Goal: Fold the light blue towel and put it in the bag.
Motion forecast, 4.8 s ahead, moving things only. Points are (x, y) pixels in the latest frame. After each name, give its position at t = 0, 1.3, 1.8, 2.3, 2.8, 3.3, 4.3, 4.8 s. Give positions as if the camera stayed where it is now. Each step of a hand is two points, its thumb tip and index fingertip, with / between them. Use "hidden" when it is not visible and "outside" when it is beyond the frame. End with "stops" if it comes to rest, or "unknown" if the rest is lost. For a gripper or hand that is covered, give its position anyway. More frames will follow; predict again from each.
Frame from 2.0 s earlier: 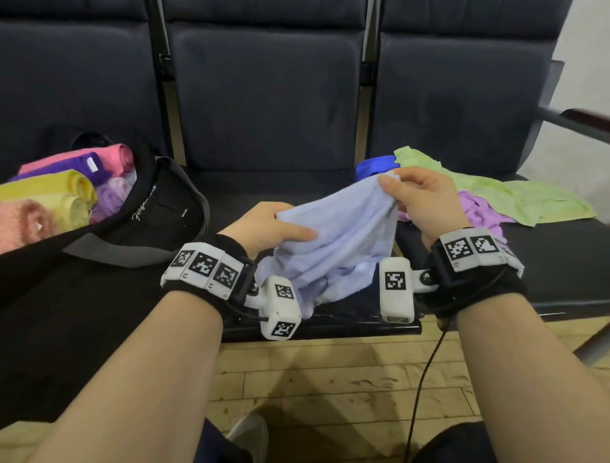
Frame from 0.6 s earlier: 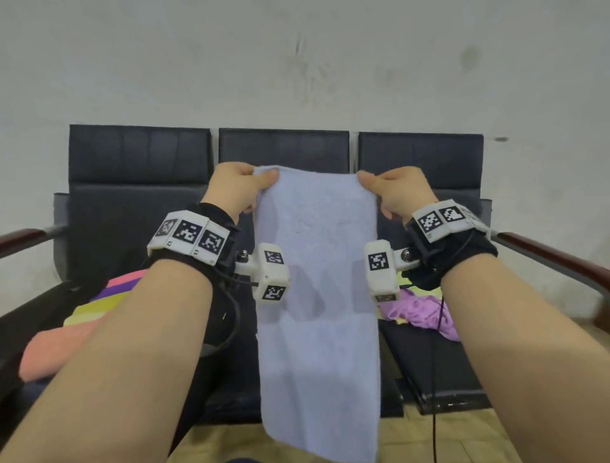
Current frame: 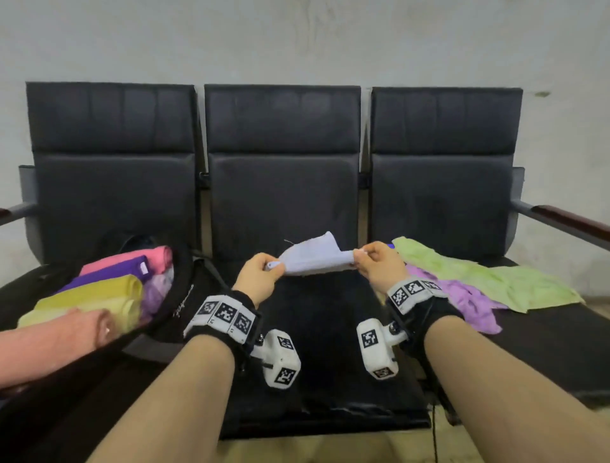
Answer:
light blue towel: (313, 256) (315, 335) (315, 337) (315, 332) (317, 348) (317, 347) (320, 363) (322, 362)
left hand: (282, 270)/(281, 272) (284, 368)/(280, 365) (286, 375)/(289, 378) (281, 363)/(283, 362) (284, 367)/(280, 367) (287, 383)/(291, 370) (303, 367)/(294, 365) (287, 352)/(282, 342)
right hand: (349, 259)/(358, 266) (361, 363)/(364, 363) (353, 374)/(360, 376) (364, 363)/(356, 361) (362, 358)/(366, 353) (358, 379)/(350, 367) (346, 375)/(356, 367) (362, 350)/(365, 339)

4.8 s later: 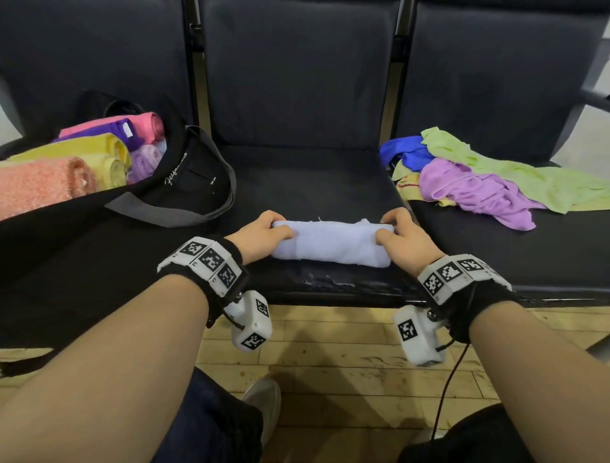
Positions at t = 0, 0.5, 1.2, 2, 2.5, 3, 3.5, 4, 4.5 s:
light blue towel: (331, 242) (332, 255) (335, 250) (333, 245) (331, 241) (330, 242) (327, 204) (161, 103) outside
left hand: (292, 229)/(287, 221) (305, 230)/(297, 230) (293, 230)/(295, 227) (296, 259)/(303, 230) (283, 252)/(298, 228) (299, 225)/(294, 225) (273, 199)/(282, 189) (94, 112)/(116, 93) outside
right hand: (377, 232)/(381, 223) (363, 234)/(366, 236) (373, 237)/(365, 232) (370, 271)/(354, 240) (371, 253)/(363, 237) (370, 254)/(357, 244) (366, 231)/(359, 193) (287, 167)/(257, 108) outside/(43, 22)

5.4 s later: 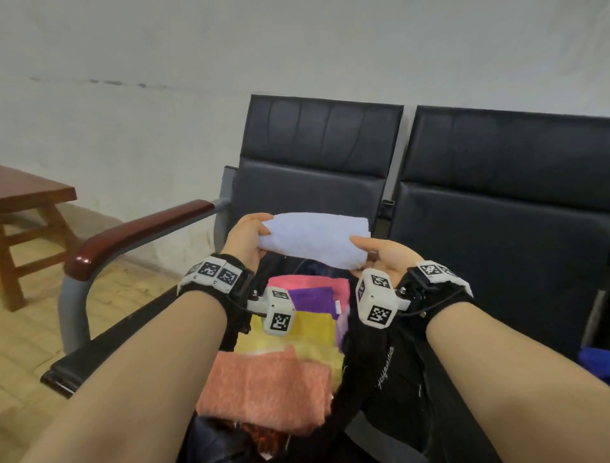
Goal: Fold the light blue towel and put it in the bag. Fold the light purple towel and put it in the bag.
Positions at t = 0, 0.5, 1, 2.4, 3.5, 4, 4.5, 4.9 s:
light blue towel: (315, 238) (309, 285) stops
left hand: (265, 236)/(275, 220) (275, 282)/(278, 276) (272, 266)/(271, 268) outside outside outside outside (558, 430)/(605, 437)
right hand: (349, 244)/(347, 254) (329, 296)/(337, 297) (327, 282)/(340, 267) outside outside outside outside outside

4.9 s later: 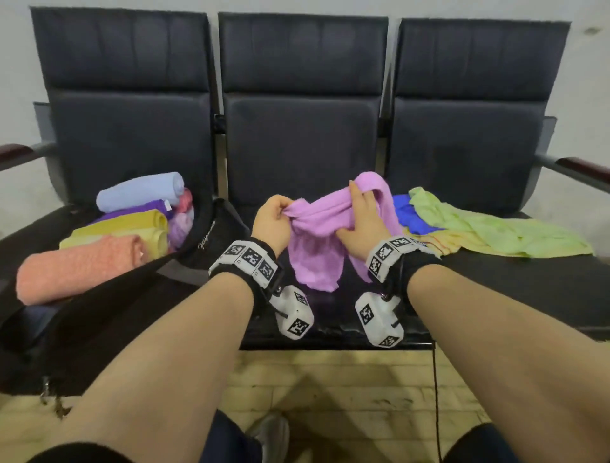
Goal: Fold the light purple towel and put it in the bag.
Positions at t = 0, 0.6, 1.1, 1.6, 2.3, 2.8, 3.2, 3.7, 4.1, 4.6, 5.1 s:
light purple towel: (329, 227) (318, 284) (322, 287) (328, 283) (331, 301) (321, 295) (333, 303) (323, 309) (324, 306) (328, 315) (336, 314)
left hand: (284, 219)/(297, 210) (310, 281)/(298, 289) (308, 293)/(302, 286) (331, 262)/(338, 270) (347, 275)/(343, 278) (306, 260)/(318, 265) (295, 259)/(291, 276) (291, 284)/(277, 293) (304, 244)/(305, 237) (301, 262)/(296, 274) (337, 274)/(330, 281)
right hand: (345, 225)/(354, 180) (331, 268)/(322, 274) (344, 279)/(339, 283) (364, 265)/(358, 259) (360, 261)/(359, 268) (354, 277)/(354, 281) (357, 277)/(362, 281) (335, 275)/(333, 277) (330, 284)/(326, 278) (335, 286)/(333, 289) (342, 275)/(340, 278)

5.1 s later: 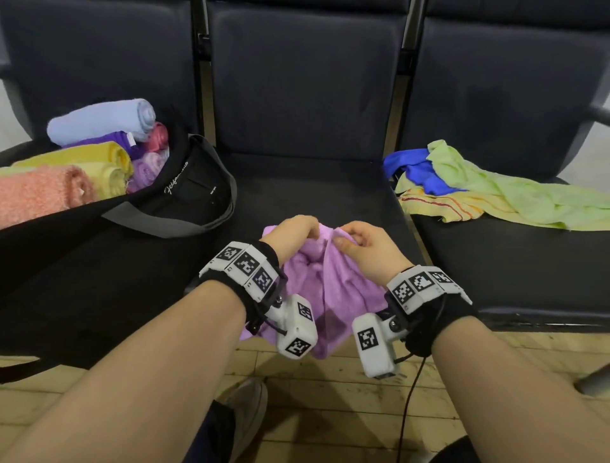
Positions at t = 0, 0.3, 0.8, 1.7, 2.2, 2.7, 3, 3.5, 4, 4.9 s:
light purple towel: (324, 283) (324, 285) (330, 285) (330, 285) (331, 289) (332, 289) (336, 276) (333, 249) (363, 234) (358, 234)
left hand: (329, 234)/(320, 243) (315, 242)/(294, 256) (313, 222)/(320, 217) (337, 218)/(337, 225) (335, 230)/(345, 230) (335, 241)/(345, 227) (337, 243)/(327, 243) (260, 224)/(272, 222) (248, 231)/(250, 233) (253, 210)/(250, 210)
right hand: (336, 237)/(333, 240) (337, 247)/(337, 254) (339, 234)/(339, 235) (335, 238)/(342, 237) (337, 235)/(347, 232) (340, 227)/(340, 222) (361, 196)/(361, 192) (427, 171)/(428, 173) (478, 191)/(476, 198) (474, 191)/(473, 191)

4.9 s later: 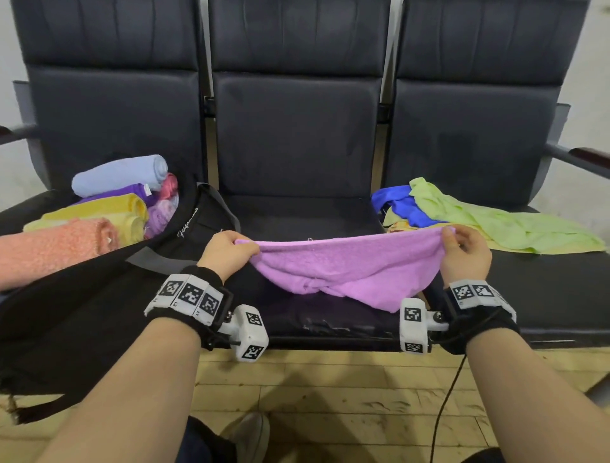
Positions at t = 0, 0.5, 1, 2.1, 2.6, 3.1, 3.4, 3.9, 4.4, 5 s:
light purple towel: (351, 267) (345, 233) (336, 276) (334, 278) (336, 282) (345, 274) (358, 267) (344, 257) (328, 181) (313, 182)
left hand: (258, 250)/(255, 250) (236, 189)/(238, 193) (271, 225)/(272, 228) (333, 238)/(331, 239) (329, 255)/(337, 247) (327, 265)/(337, 246) (329, 265)/(312, 264) (297, 226)/(294, 220) (238, 36)/(255, 15) outside
right hand: (447, 226)/(447, 226) (469, 195)/(468, 197) (393, 229)/(392, 231) (332, 232)/(331, 231) (331, 246)/(335, 237) (349, 237)/(347, 227) (383, 224)/(384, 214) (390, 213)/(391, 207) (421, 55)/(422, 56) outside

